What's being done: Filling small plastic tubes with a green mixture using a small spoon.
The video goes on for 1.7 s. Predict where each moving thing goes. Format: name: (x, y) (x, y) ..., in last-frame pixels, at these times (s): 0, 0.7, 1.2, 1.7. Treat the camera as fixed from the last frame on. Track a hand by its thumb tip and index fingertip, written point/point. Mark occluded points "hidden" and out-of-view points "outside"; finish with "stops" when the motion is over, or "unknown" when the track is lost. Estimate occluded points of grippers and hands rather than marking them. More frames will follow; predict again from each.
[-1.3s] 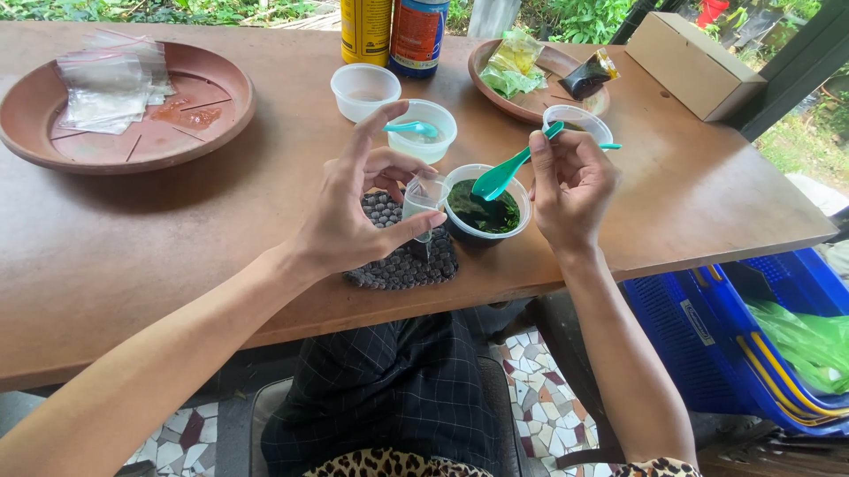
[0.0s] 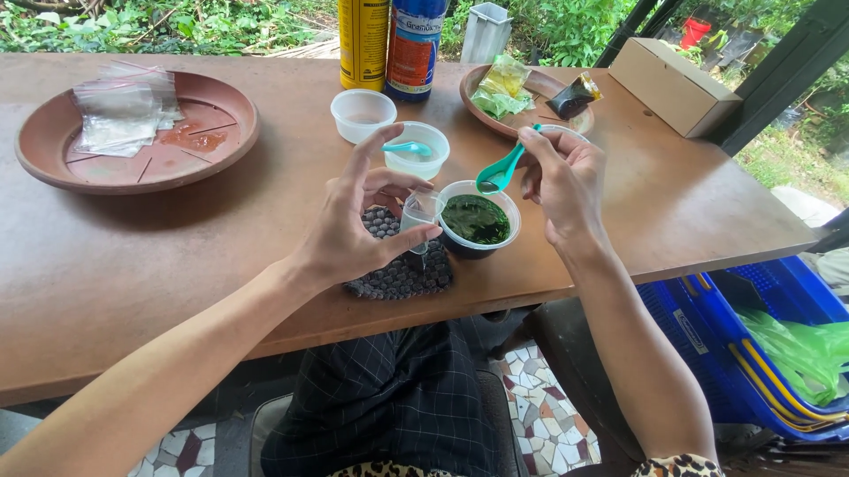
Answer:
green plastic spoon: (507, 163) (449, 168) (505, 158) (512, 187)
right hand: (522, 129)/(522, 147) (466, 138)/(472, 152) (534, 126)/(532, 144) (533, 158)/(537, 174)

